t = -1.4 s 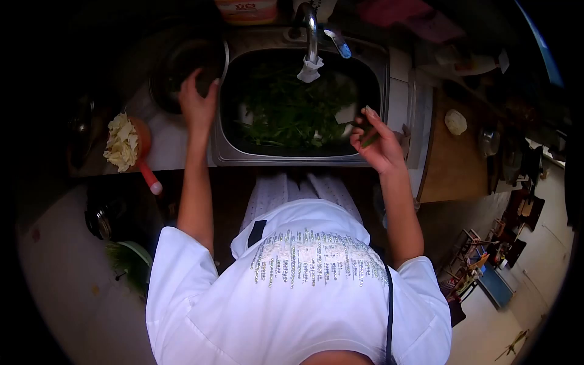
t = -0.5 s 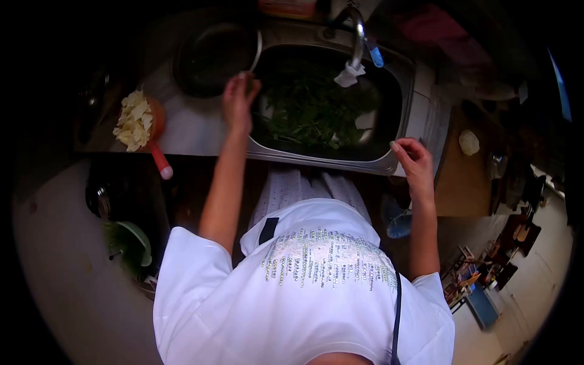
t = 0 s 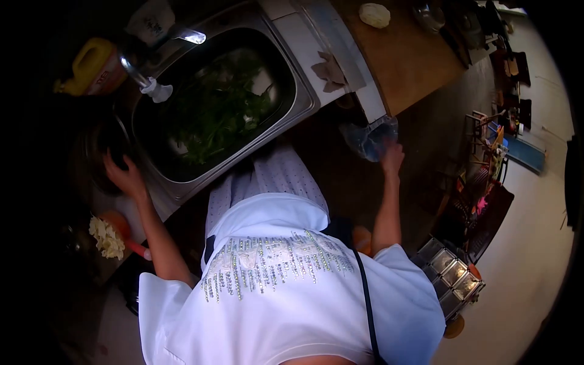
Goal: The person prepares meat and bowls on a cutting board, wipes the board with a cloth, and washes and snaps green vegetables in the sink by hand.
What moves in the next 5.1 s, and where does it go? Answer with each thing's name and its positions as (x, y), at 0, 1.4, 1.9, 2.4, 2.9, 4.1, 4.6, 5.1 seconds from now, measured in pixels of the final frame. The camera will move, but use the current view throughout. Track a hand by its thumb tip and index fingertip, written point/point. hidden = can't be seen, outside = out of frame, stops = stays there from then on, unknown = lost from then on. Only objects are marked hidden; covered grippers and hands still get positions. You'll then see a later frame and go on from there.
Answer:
pile of leafy green vegetables: (217, 111) (219, 107) (220, 116) (218, 116) (214, 115) (201, 110) stops
leafy green sprig: hidden hidden hidden hidden hidden (221, 69) (212, 79) (217, 81)
left hand: (123, 153)/(108, 148) (217, 113)/(200, 100) (216, 126)/(208, 110) (200, 117)/(191, 104) (228, 106)/(222, 93) (219, 79)/(224, 80) (207, 90)/(207, 85) (212, 85)/(213, 81)
right hand: (382, 141)/(387, 136) (235, 100)/(232, 76) (240, 94)/(235, 89) (253, 81)/(244, 77) (261, 80)/(255, 71) (231, 70)/(234, 67) (225, 78)/(218, 75) (223, 79)/(222, 80)

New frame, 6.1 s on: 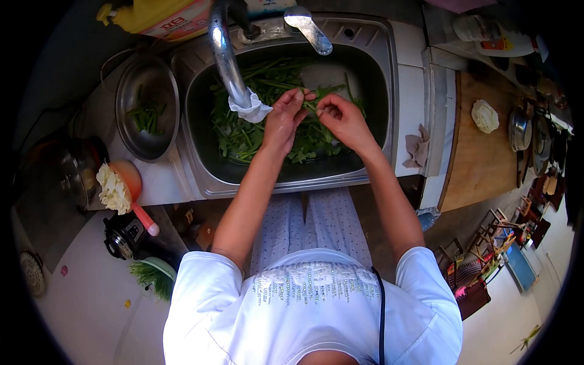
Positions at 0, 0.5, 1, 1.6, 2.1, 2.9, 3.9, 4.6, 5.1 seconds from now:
leafy green sprig: (310, 106) (315, 115) (286, 90) (303, 99) (283, 92) (298, 119) (282, 122) (289, 136) (310, 65)
left hand: (300, 93)/(306, 91) (298, 105)/(306, 101) (280, 99)/(284, 94) (296, 105)/(298, 98) (275, 95)/(283, 94) (319, 117)/(316, 115) (300, 115)/(309, 115) (297, 130)/(297, 121) (316, 78)/(316, 70)
right hand: (320, 115)/(320, 110) (327, 110)/(327, 106) (324, 108)/(322, 106) (312, 120)/(313, 117) (333, 114)/(322, 115) (336, 118)/(332, 106) (339, 120)/(343, 124) (346, 118)/(343, 112) (374, 110)/(373, 105)

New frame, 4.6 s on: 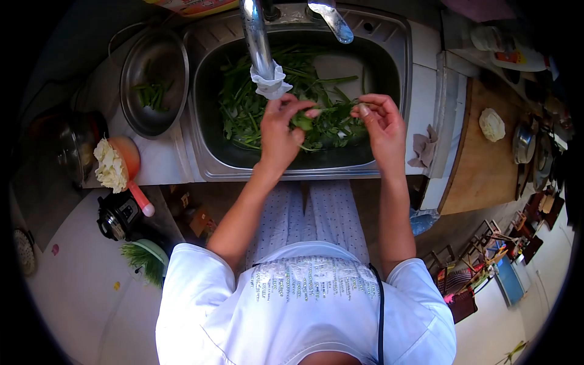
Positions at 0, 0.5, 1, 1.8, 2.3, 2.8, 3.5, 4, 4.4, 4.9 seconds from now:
leafy green sprig: (302, 120) (324, 55) (338, 74) (149, 90) (150, 95) hidden hidden hidden hidden hidden
leafy green sprig: hidden hidden hidden (361, 93) (320, 123) (305, 124) (300, 114) (294, 114) (295, 115) (305, 117)
left hand: (311, 115)/(311, 105) (330, 69)/(331, 60) (337, 79)/(342, 67) (155, 94)/(138, 85) (318, 116)/(318, 113) (300, 113)/(303, 109) (285, 116)/(288, 113) (280, 120)/(282, 110) (283, 127)/(285, 115) (285, 134)/(288, 126)
right hand: (363, 108)/(360, 101) (387, 104)/(387, 100) (390, 117)/(389, 112) (355, 101)/(361, 105) (322, 129)/(323, 122) (322, 132)/(320, 118) (308, 123)/(311, 113) (298, 124)/(299, 116) (297, 118)/(299, 115) (314, 108)/(309, 103)

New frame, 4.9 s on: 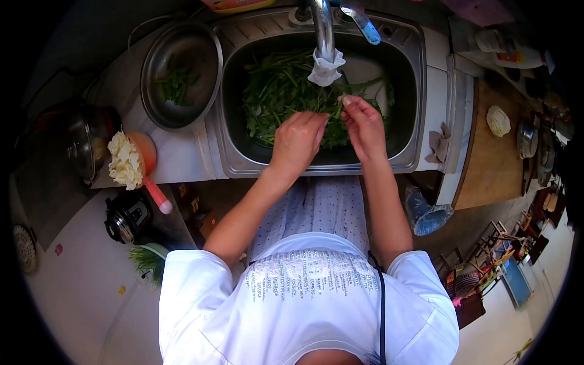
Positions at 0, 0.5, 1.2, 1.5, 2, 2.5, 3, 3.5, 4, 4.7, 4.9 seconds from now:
leafy green sprig: (336, 111) (326, 130) (313, 133) (235, 105) (190, 83) hidden hidden hidden hidden hidden hidden
leafy green sprig: hidden hidden hidden hidden hidden hidden (388, 86) (376, 94) (377, 95) (356, 99) (356, 108)
left hand: (322, 125)/(324, 117) (313, 131)/(316, 124) (296, 114)/(304, 112) (221, 92)/(223, 87) (326, 112)/(325, 99) (349, 101)/(345, 97) (337, 71)/(324, 66) (364, 93)/(369, 85) (361, 98)/(365, 89) (340, 106)/(343, 94) (342, 115)/(347, 104)
right hand: (348, 101)/(343, 97) (358, 109)/(360, 101) (343, 136)/(344, 134) (402, 126)/(402, 125) (356, 107)/(355, 102) (395, 99)/(391, 96) (388, 91)/(392, 87) (383, 100)/(384, 92) (387, 102)/(389, 91) (367, 107)/(368, 95) (369, 116)/(369, 104)

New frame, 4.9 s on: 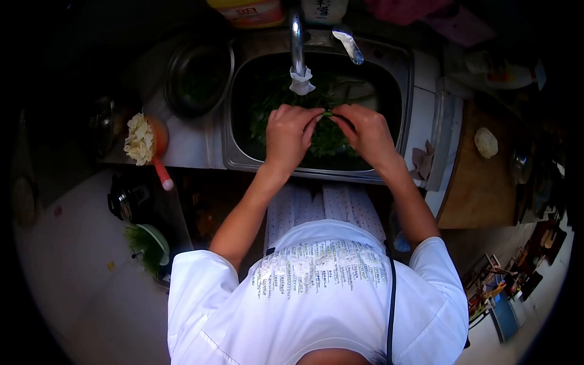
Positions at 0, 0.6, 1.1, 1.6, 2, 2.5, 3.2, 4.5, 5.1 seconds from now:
leafy green sprig: (328, 114) (322, 121) (303, 119) (307, 122) (309, 125) (322, 140) (322, 150) (306, 128) (355, 93)
thin green stem scrap: hidden hidden hidden hidden hidden (336, 97) hidden (365, 155) (383, 139)
left hand: (316, 119)/(320, 110) (313, 128)/(315, 119) (298, 124)/(297, 118) (300, 126)/(299, 119) (306, 125)/(307, 122) (310, 138)/(311, 136) (308, 148)/(307, 141) (303, 123)/(299, 121) (363, 106)/(364, 103)
right hand: (339, 121)/(339, 111) (330, 127)/(332, 125) (307, 120)/(309, 123) (316, 121)/(315, 118) (319, 125)/(316, 120) (337, 101)/(333, 98) (327, 140)/(319, 132) (369, 154)/(368, 151) (392, 137)/(389, 135)

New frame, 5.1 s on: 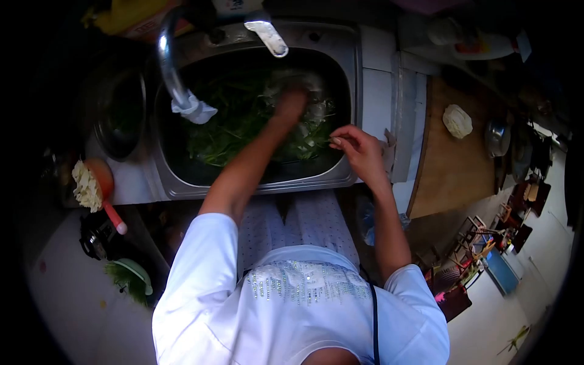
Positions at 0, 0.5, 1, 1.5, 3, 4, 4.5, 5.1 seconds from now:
leafy green sprig: (294, 87) (263, 100) (267, 134) (269, 139) (128, 119) (123, 120) hidden hidden
thin green stem scrap: (330, 140) (342, 128) (375, 99) stops
leafy green sprig: hidden hidden hidden hidden (300, 107) (283, 114) stops
left hand: (305, 100)/(306, 96) (261, 101)/(261, 97) (262, 124)/(267, 118) (263, 130)/(270, 123) (149, 118)/(143, 111) (275, 115)/(281, 118) (277, 122)/(278, 123) (279, 122)/(278, 122)
right hand: (339, 139)/(335, 136) (353, 133)/(351, 127) (404, 115)/(403, 103) (396, 106)/(396, 91) (301, 107)/(302, 104) (298, 120)/(296, 115) (296, 125)/(294, 119) (290, 120)/(289, 117)

